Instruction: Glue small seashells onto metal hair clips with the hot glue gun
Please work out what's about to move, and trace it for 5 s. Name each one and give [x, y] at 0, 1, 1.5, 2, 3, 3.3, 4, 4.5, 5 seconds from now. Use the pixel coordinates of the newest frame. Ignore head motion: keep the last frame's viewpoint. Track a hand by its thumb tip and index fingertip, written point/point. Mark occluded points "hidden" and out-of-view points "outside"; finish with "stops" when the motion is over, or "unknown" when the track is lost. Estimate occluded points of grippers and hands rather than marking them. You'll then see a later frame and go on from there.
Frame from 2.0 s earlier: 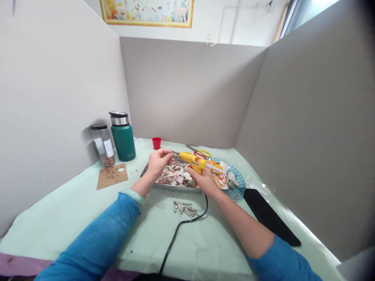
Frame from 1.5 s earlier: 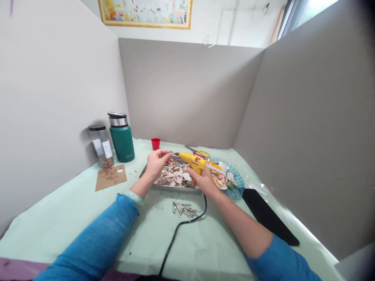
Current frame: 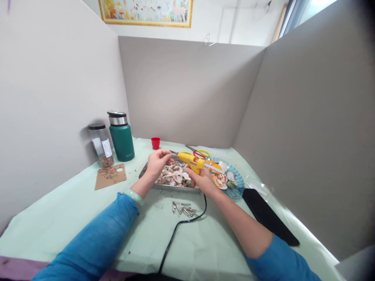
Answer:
yellow hot glue gun: [193, 162] [193, 162] [192, 165] [191, 168] [189, 179] stops
small white seashell: hidden hidden hidden hidden hidden [180, 161] [178, 157] stops

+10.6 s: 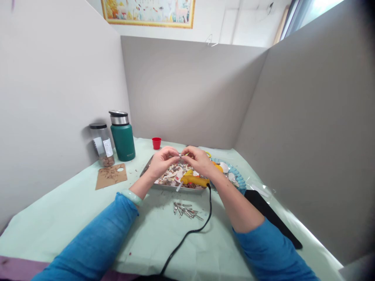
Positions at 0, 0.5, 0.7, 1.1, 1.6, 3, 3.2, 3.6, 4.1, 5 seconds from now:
yellow hot glue gun: [192, 180] [192, 180] [192, 180] [192, 180] [192, 180] [192, 180] [192, 180] [192, 180] [191, 180] [201, 153]
right hand: [183, 157]/[182, 158] [182, 158]/[182, 157] [182, 158]/[183, 158] [182, 157]/[184, 157] [183, 153]/[182, 155] [185, 155]/[187, 159] [188, 154]/[190, 159] [189, 156]/[192, 161] [192, 183]/[193, 176] [198, 160]/[200, 165]

